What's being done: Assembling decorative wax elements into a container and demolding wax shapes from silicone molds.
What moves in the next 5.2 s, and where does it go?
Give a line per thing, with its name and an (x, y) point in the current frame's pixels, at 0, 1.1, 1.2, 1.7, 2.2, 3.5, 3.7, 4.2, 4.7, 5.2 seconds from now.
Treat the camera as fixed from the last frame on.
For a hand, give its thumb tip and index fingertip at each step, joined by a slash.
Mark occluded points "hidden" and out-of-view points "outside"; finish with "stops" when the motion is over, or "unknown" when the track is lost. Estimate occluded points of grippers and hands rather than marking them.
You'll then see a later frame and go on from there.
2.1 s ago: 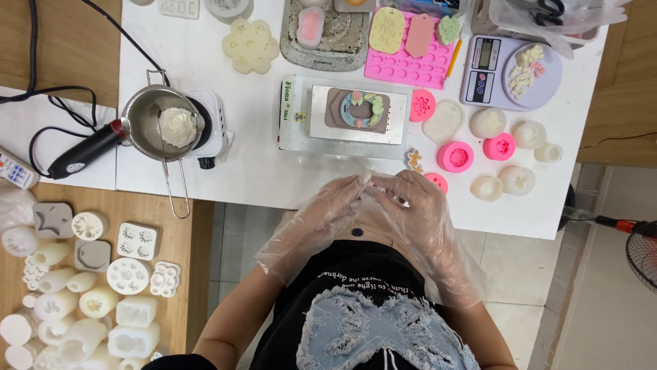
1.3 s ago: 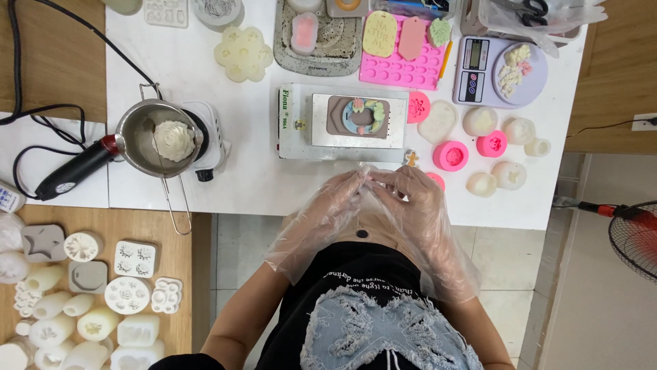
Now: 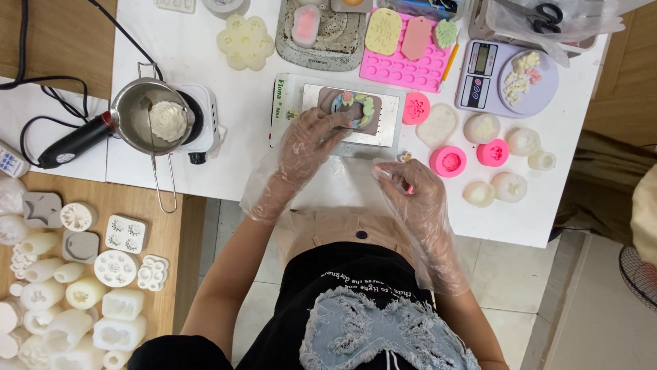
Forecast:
right hand: (377, 177)/(382, 166) (378, 158)/(385, 146) (380, 156)/(385, 142) (362, 136)/(367, 123) (359, 136)/(362, 121) (363, 140)/(360, 126) (365, 139)/(366, 124) (371, 150)/(374, 134) (373, 131)/(369, 112) (371, 135)/(370, 125)

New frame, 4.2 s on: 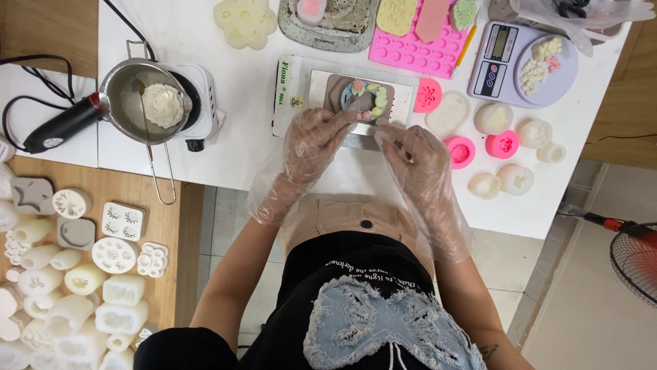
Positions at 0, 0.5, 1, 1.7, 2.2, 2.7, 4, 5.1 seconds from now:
left hand: (349, 129)/(354, 113) (350, 133)/(349, 108) (351, 131)/(350, 109) (350, 131)/(349, 108) (361, 132)/(359, 104) (370, 134)/(369, 107) (356, 135)/(358, 107) (379, 164)/(379, 167)
right hand: (379, 142)/(383, 124) (382, 122)/(378, 101) (379, 126)/(379, 116) (383, 127)/(381, 116) (397, 128)/(396, 118) (387, 125)/(386, 106) (388, 129)/(393, 120) (388, 164)/(385, 154)

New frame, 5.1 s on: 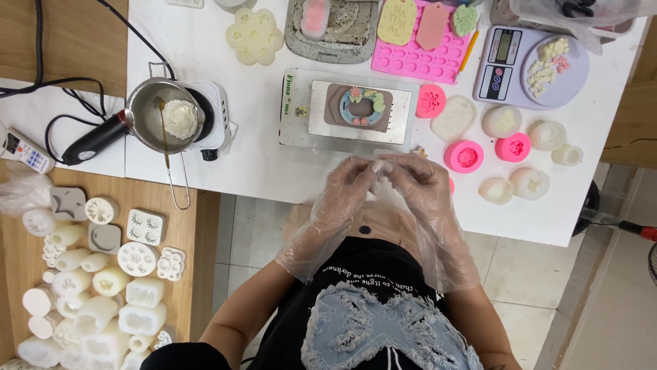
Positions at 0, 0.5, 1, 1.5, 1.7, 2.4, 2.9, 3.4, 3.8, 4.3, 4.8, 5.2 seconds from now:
small green wax leaf: hidden (372, 154) hidden hidden hidden hidden hidden hidden hidden hidden hidden (391, 111)
pale green wax flower: (379, 104) (379, 104) (379, 104) (379, 104) (379, 104) (379, 104) (379, 104) (379, 104) (379, 104) (379, 104) (366, 92) (405, 85)
left hand: (378, 168)/(379, 171) (362, 155)/(369, 159) (371, 153)/(373, 158) (377, 152)/(381, 154) (382, 140)/(387, 143) (377, 136)/(383, 137) (341, 164)/(344, 166) (319, 168)/(324, 168) (312, 177)/(320, 177) (307, 173)/(315, 173) (310, 172)/(317, 171) (311, 170)/(319, 171)
right hand: (386, 168)/(382, 158) (384, 163)/(385, 146) (384, 157)/(381, 147) (388, 149)/(385, 142) (397, 138)/(387, 135) (394, 113)/(397, 110) (378, 102)/(387, 104) (368, 111)/(377, 101) (371, 116)/(382, 100) (374, 100)/(382, 81) (362, 100)/(372, 89) (399, 90)/(403, 82)

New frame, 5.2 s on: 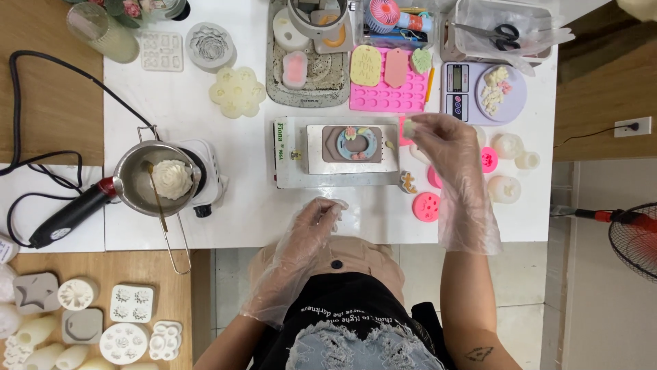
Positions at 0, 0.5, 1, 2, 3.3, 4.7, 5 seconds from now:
pale green wax flower: (409, 127) (352, 200) (343, 199) (346, 162) (357, 160) (354, 161) (352, 158)
left hand: (338, 211)/(344, 211) (339, 200)/(346, 203) (342, 199)/(342, 204) (342, 160)/(344, 164) (353, 159)/(346, 168) (345, 148)/(334, 160) (340, 149)/(332, 157)
right hand: (409, 133)/(410, 125) (362, 203)/(361, 194) (356, 203)/(357, 198) (367, 200)/(370, 192) (373, 205)/(373, 197) (371, 207)/(373, 196) (372, 183)/(385, 158)

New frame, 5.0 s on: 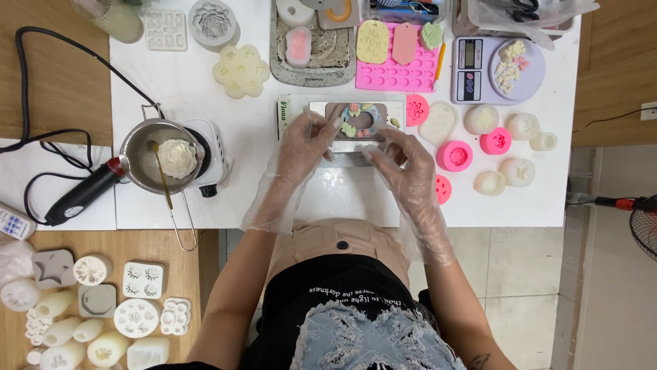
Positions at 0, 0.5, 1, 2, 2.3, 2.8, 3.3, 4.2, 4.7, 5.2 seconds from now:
left hand: (337, 122)/(330, 131) (345, 130)/(338, 135) (350, 128)/(340, 134) (354, 132)/(342, 135) (338, 129)/(330, 137) (328, 146)/(333, 147) (322, 153)/(325, 157) (307, 153)/(342, 135) (365, 184)/(402, 180) (375, 209)/(414, 192)
right hand: (369, 156)/(382, 131) (360, 147)/(364, 125) (363, 142)/(367, 128) (363, 145)/(366, 121) (387, 133)/(396, 113) (373, 125)/(372, 92) (370, 116)/(371, 98) (395, 134)/(387, 117) (409, 190)/(413, 206) (434, 193)/(429, 200)

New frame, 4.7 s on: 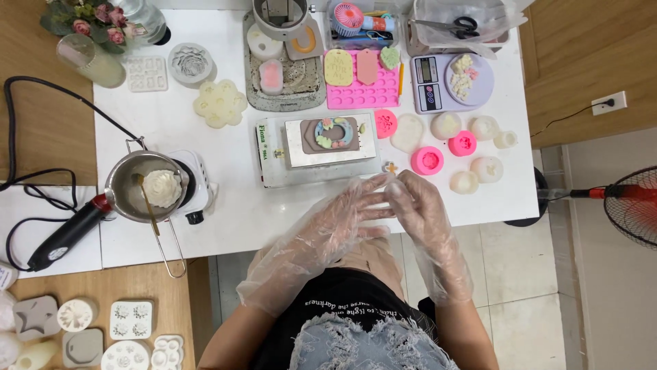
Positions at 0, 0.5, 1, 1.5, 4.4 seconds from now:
left hand: (351, 181)/(386, 179) (363, 200)/(398, 187) (395, 196)/(430, 183) (442, 166)/(473, 150) unknown
right hand: (393, 185)/(399, 200) (415, 184)/(413, 192) (446, 184)/(436, 195) (464, 190)/(458, 207) (599, 92)/(591, 110)

